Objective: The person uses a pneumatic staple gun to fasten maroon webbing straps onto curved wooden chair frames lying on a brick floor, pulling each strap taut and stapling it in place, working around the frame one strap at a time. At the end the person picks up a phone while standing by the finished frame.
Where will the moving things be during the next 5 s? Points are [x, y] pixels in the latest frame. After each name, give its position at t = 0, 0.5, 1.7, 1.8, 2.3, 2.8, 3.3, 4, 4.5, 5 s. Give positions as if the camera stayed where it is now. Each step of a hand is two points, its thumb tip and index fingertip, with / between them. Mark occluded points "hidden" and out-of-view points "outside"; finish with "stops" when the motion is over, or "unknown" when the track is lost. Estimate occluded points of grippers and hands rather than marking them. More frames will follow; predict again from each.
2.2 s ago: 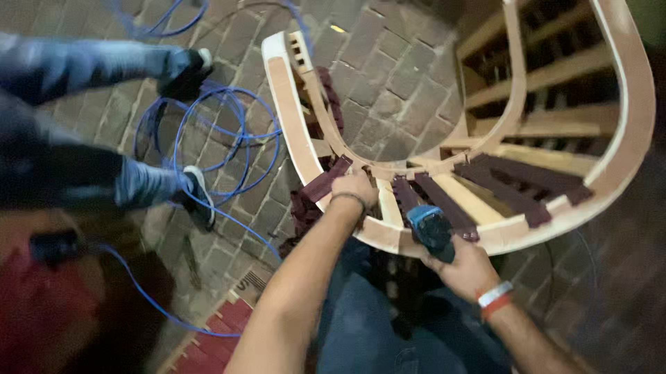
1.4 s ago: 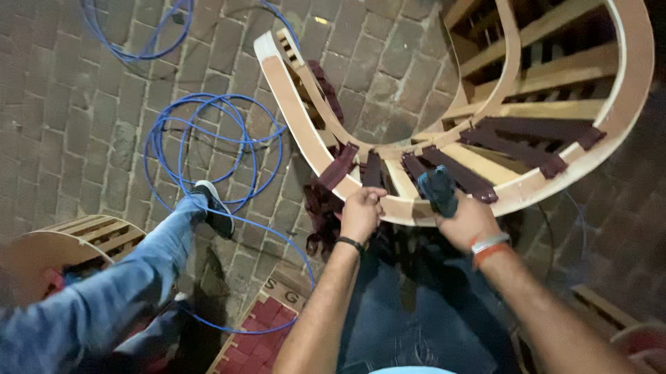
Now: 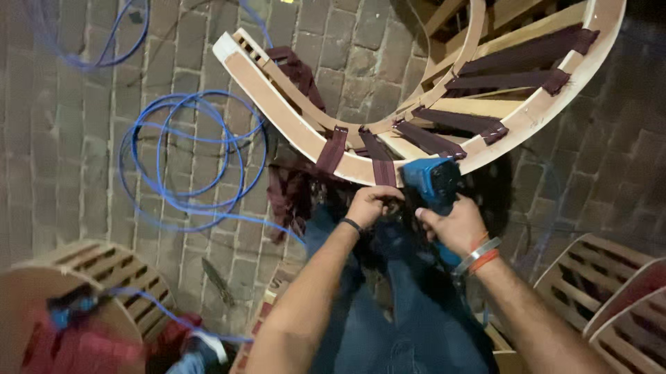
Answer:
blue pneumatic staple gun: [435, 187] [424, 197] [399, 207] [398, 208] [385, 199] [402, 191] [386, 179] [371, 166] [414, 174] [545, 122]
curved wooden chair frame: [458, 119] [435, 139] [455, 129] [455, 129] [455, 129] [453, 129] [448, 125] [445, 130] [455, 126] [457, 112]
maroon webbing strap: [381, 163] [390, 167] [365, 142] stops
maroon webbing strap: [332, 152] [332, 152] hidden hidden [342, 143] [348, 163] [355, 161] [356, 168] [349, 161] [337, 148]
left hand: [380, 209]/[400, 199] [395, 212]/[408, 203] [354, 156]/[346, 153] [356, 156]/[349, 153] [353, 149]/[361, 154] [352, 184]/[361, 188] [362, 190]/[367, 194] [364, 191]/[373, 193] [356, 186]/[365, 183] [369, 144]/[364, 134]
right hand: [420, 212]/[427, 212] [407, 221]/[417, 224] [384, 224]/[397, 214] [382, 224]/[395, 213] [375, 219]/[386, 205] [386, 211]/[401, 205] [366, 202]/[371, 196] [362, 195]/[369, 191] [400, 202]/[416, 201] [517, 156]/[530, 152]

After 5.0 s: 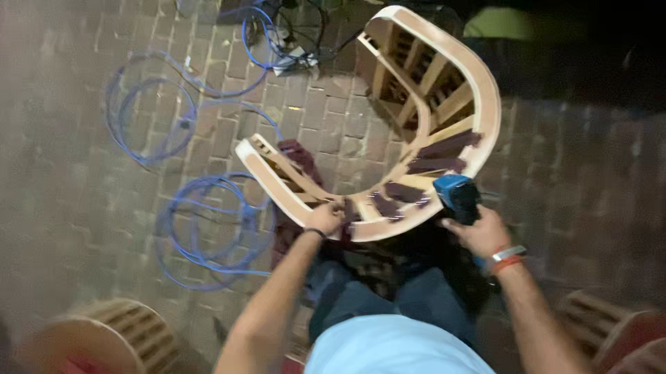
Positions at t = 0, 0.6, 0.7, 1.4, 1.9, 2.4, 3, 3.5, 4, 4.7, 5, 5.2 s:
blue pneumatic staple gun: [459, 198] [522, 103] [525, 87] outside outside outside outside stops
curved wooden chair frame: [411, 189] [413, 177] [413, 175] [373, 168] stops
maroon webbing strap: [316, 219] [296, 209] stops
left hand: [346, 214]/[344, 207] [381, 184]/[377, 177] [382, 180]/[377, 174] [404, 117]/[395, 115] [387, 74]/[381, 72] outside outside outside outside outside outside outside
right hand: [444, 222]/[457, 219] [517, 141]/[510, 121] [522, 126]/[512, 96] [502, 2]/outside outside outside outside outside unknown

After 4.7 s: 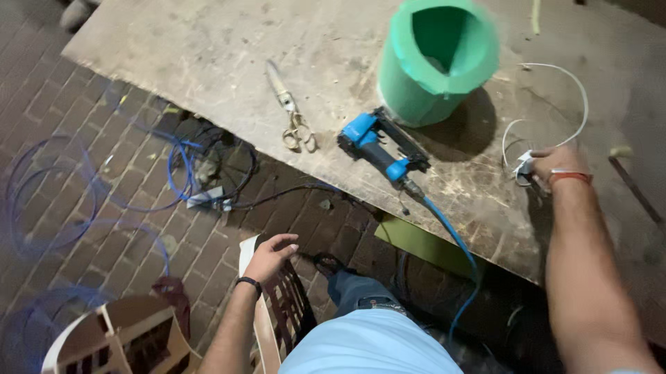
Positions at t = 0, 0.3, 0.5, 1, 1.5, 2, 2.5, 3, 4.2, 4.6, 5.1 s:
large brass-handled scissors: [289, 107] [289, 107] [282, 92] [279, 139] outside outside outside outside outside outside outside
white charger with cable: [526, 163] [506, 146] [506, 146] hidden hidden hidden hidden hidden hidden hidden hidden
left hand: [295, 248]/[296, 239] [280, 253]/[280, 244] [261, 265]/[260, 256] [243, 304]/[242, 295] outside outside outside outside outside outside outside
right hand: [521, 161]/[524, 156] [342, 138]/[345, 127] [283, 126]/[292, 110] [265, 152]/[275, 158] [212, 372]/[233, 368] outside outside outside outside outside outside

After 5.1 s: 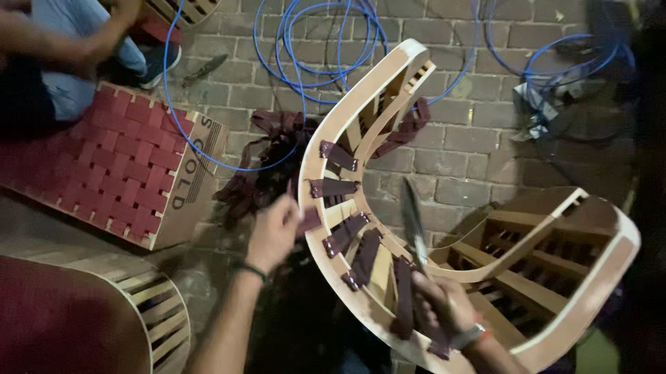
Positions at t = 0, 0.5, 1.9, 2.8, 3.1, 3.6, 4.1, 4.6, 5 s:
blue pneumatic staple gun: hidden hidden hidden [464, 308] [452, 297] [510, 331] [494, 331] [454, 298] [415, 264]
large brass-handled scissors: [416, 237] outside hidden hidden hidden hidden hidden hidden hidden
maroon webbing strap: [306, 220] [572, 354] [412, 277] [341, 313] [354, 316] [397, 311] [387, 314] [368, 297] [342, 293]
left hand: [299, 209]/[294, 212] [549, 322]/[525, 316] [398, 259]/[390, 265] [330, 287]/[325, 292] [343, 291]/[338, 294] [389, 292]/[380, 293] [380, 296]/[372, 296] [358, 281]/[354, 284] [332, 276]/[331, 281]
right hand: [418, 277]/[423, 298] outside outside [492, 318]/[484, 306] [475, 315]/[480, 303] [540, 355]/[527, 333] [519, 352]/[515, 334] [470, 329]/[471, 317] [427, 288]/[436, 275]

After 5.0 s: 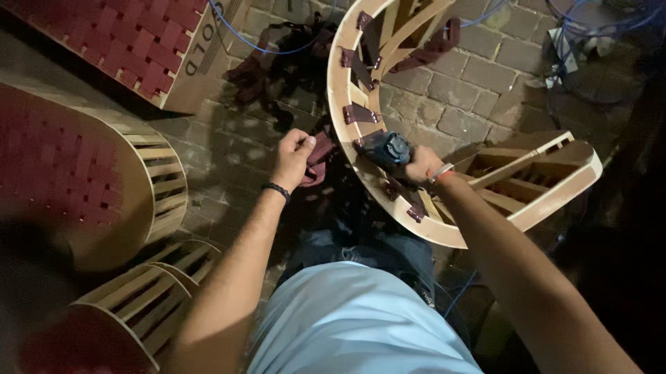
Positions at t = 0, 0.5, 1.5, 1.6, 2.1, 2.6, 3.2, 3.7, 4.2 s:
blue pneumatic staple gun: [387, 151] [375, 129] [374, 73] [371, 68] [373, 59] [387, 24] [460, 131] [656, 357] outside
maroon webbing strap: [319, 152] [317, 146] [313, 146] [313, 144] [315, 145] [318, 146] [361, 132] [526, 229] [594, 281]
left hand: [314, 138]/[312, 143] [312, 131]/[309, 137] [306, 135]/[304, 139] [305, 134]/[304, 138] [309, 134]/[308, 138] [310, 136]/[311, 140] [356, 129]/[356, 131] [536, 225]/[531, 223] [606, 279]/[594, 275]
right hand: [391, 170]/[401, 165] [378, 148]/[387, 144] [373, 93]/[376, 94] [371, 88]/[379, 91] [370, 74]/[385, 78] [380, 33]/[380, 37] [446, 150]/[450, 146] [622, 368]/outside outside

